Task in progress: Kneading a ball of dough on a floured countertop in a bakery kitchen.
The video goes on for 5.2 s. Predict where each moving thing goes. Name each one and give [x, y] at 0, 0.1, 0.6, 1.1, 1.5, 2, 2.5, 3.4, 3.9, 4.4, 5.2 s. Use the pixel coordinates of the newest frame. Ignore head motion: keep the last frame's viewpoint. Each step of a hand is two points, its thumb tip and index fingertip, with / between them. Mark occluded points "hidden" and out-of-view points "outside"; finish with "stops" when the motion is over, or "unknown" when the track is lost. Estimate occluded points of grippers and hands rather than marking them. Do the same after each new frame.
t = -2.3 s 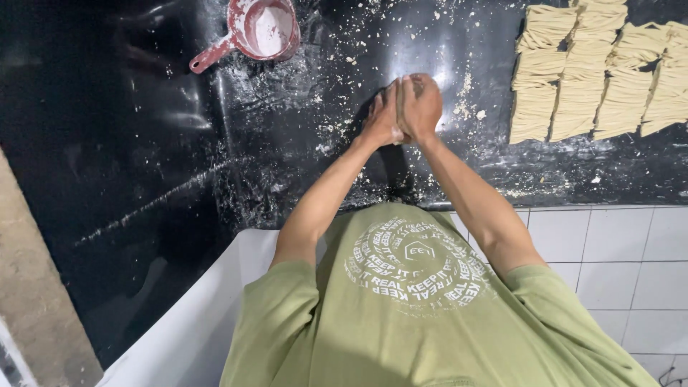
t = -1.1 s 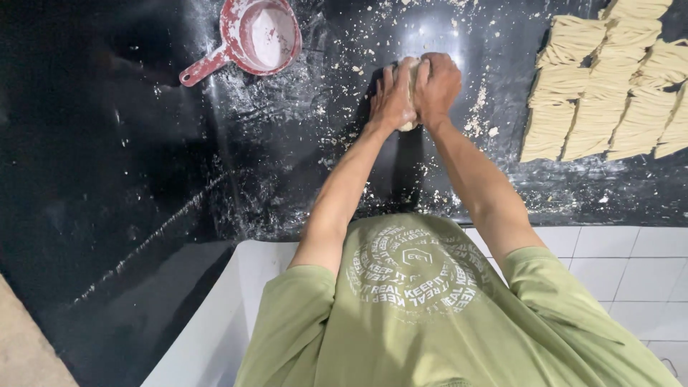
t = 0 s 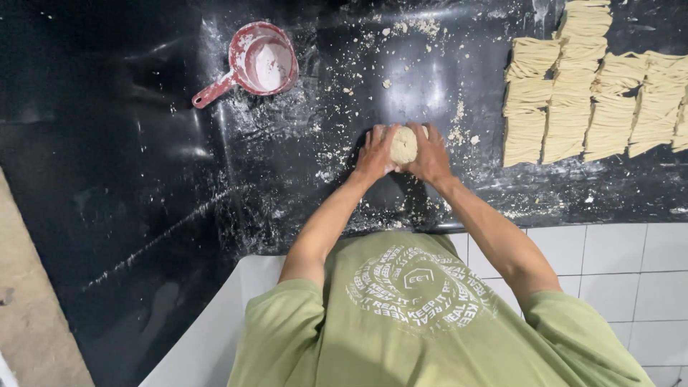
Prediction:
pale ball of dough: [403, 147] [402, 143] [401, 135] [401, 143] [402, 134] [397, 146] [386, 143] [383, 134] [380, 161] [385, 162] [379, 134]
left hand: [394, 170]/[398, 127] [395, 166]/[397, 125] [394, 147]/[395, 112] [395, 158]/[391, 118] [411, 152]/[405, 113] [408, 183]/[386, 120] [393, 169]/[383, 116] [381, 142]/[382, 104] [388, 156]/[385, 129] [379, 144]/[379, 132] [379, 104]/[377, 101]
right hand: [401, 170]/[407, 124] [401, 166]/[407, 119] [401, 143]/[411, 118] [397, 155]/[408, 126] [408, 153]/[412, 118] [385, 162]/[399, 125] [378, 173]/[388, 114] [377, 147]/[381, 106] [377, 198]/[385, 154] [370, 193]/[394, 137] [365, 148]/[386, 107]

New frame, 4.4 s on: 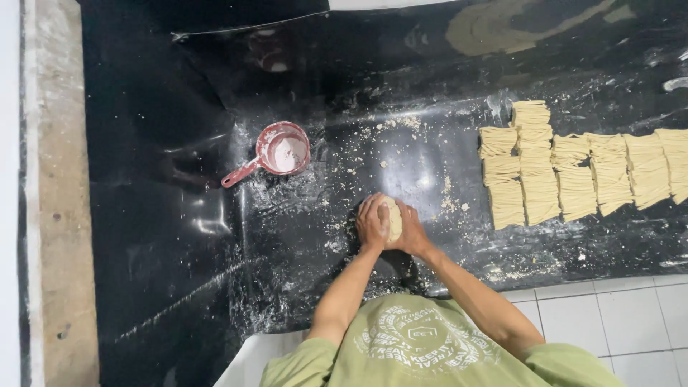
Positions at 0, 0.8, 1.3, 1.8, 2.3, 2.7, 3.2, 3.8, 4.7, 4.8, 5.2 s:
pale ball of dough: [390, 220] [383, 198] [391, 190] [397, 206] [392, 199] [389, 198] [392, 200] [390, 167] [388, 146] [390, 153] [398, 183]
left hand: [384, 204]/[383, 194] [380, 175]/[378, 173] [380, 175]/[377, 169] [396, 199]/[386, 186] [384, 176]/[382, 179] [387, 175]/[384, 175] [388, 233]/[379, 189] [386, 186]/[382, 159] [382, 150]/[375, 126] [385, 160]/[380, 136] [391, 208]/[386, 177]
right hand: [379, 249]/[396, 198] [372, 208]/[386, 175] [393, 213]/[386, 177] [401, 200]/[403, 188] [391, 175]/[395, 177] [391, 170]/[395, 175] [391, 237]/[397, 194] [391, 185]/[392, 147] [382, 147]/[394, 128] [387, 157]/[399, 135] [408, 210]/[407, 186]

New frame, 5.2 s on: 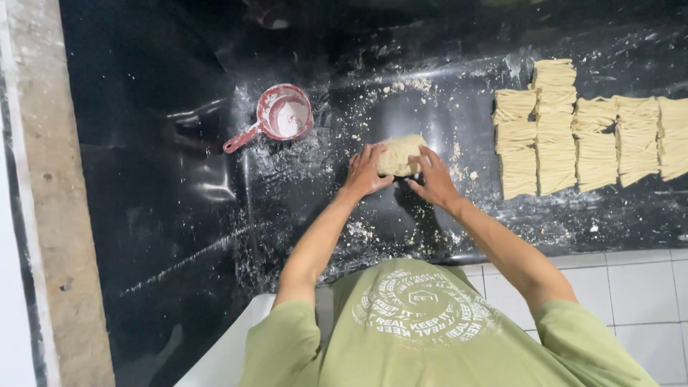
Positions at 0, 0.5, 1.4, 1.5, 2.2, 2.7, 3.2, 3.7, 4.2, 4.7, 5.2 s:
pale ball of dough: [400, 156] [397, 168] [399, 176] [400, 181] [402, 188] [402, 180] [417, 169] [430, 181] [429, 175] [430, 173] [436, 178]
left hand: [392, 181]/[388, 149] [389, 196]/[388, 149] [395, 204]/[392, 171] [397, 204]/[393, 177] [399, 209]/[395, 174] [396, 189]/[395, 164] [401, 179]/[409, 150] [433, 207]/[434, 161] [432, 217]/[428, 165] [434, 207]/[435, 164] [442, 182]/[433, 153]
right hand: [409, 184]/[409, 159] [398, 193]/[395, 143] [404, 202]/[403, 165] [405, 210]/[403, 175] [409, 209]/[405, 170] [406, 191]/[404, 156] [413, 183]/[422, 148] [441, 164]/[442, 162] [432, 166]/[440, 152] [438, 164]/[443, 151] [452, 160]/[450, 167]

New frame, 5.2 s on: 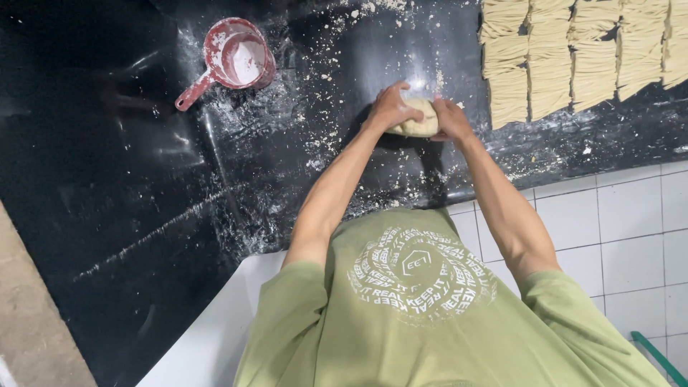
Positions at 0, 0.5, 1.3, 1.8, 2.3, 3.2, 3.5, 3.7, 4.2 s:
pale ball of dough: [416, 118] [408, 79] [403, 62] [385, 122] [379, 143] [375, 134] [346, 150] [334, 155] [337, 130]
left hand: [423, 122]/[411, 90] [411, 100]/[391, 45] [412, 68]/[396, 35] [382, 132]/[361, 101] [375, 176]/[368, 121] [375, 159]/[364, 115] [346, 174]/[335, 130] [335, 189]/[321, 140] [332, 153]/[327, 109]
right hand: [431, 96]/[430, 104] [391, 123]/[435, 63] [393, 92]/[428, 42] [403, 159]/[388, 134] [386, 175]/[378, 116] [381, 153]/[377, 114] [356, 165]/[350, 130] [346, 172]/[340, 138] [350, 157]/[333, 106]

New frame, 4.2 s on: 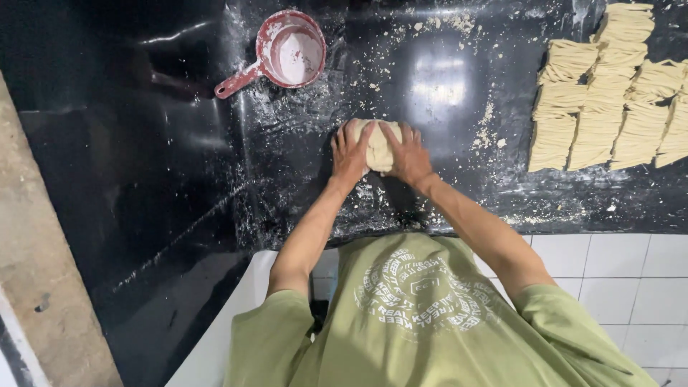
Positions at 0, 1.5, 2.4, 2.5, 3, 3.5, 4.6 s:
pale ball of dough: [378, 146] [395, 101] [401, 151] [400, 148] [401, 141] [421, 184] [417, 178]
left hand: [366, 167]/[373, 123] [390, 117]/[375, 85] [392, 182]/[392, 130] [394, 178]/[391, 127] [396, 169]/[391, 125] [401, 212]/[407, 159] [412, 202]/[407, 162]
right hand: [386, 177]/[381, 123] [407, 103]/[412, 74] [406, 184]/[399, 129] [406, 179]/[398, 126] [410, 164]/[402, 122] [436, 203]/[435, 192] [426, 194]/[421, 158]

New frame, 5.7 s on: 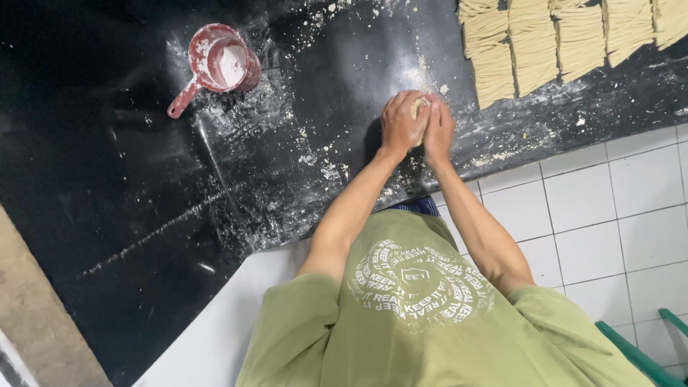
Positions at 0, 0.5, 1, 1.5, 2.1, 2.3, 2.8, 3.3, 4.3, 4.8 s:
pale ball of dough: [418, 118] [421, 101] [418, 67] [419, 48] [381, 127] [380, 121] [379, 106] [387, 80] [374, 83] [382, 125]
left hand: [425, 106]/[426, 97] [424, 95]/[434, 79] [425, 37]/[430, 25] [428, 7]/[426, 4] [377, 111]/[379, 95] [373, 113]/[368, 90] [376, 148]/[372, 96] [385, 84]/[382, 69] [371, 82]/[358, 59] [378, 147]/[372, 100]
right hand: [432, 104]/[423, 97] [432, 92]/[431, 85] [436, 33]/[433, 35] outside/[437, 20] [388, 113]/[388, 105] [382, 107]/[385, 85] [378, 149]/[375, 94] [376, 80]/[381, 52] [370, 81]/[385, 64] [391, 145]/[386, 103]

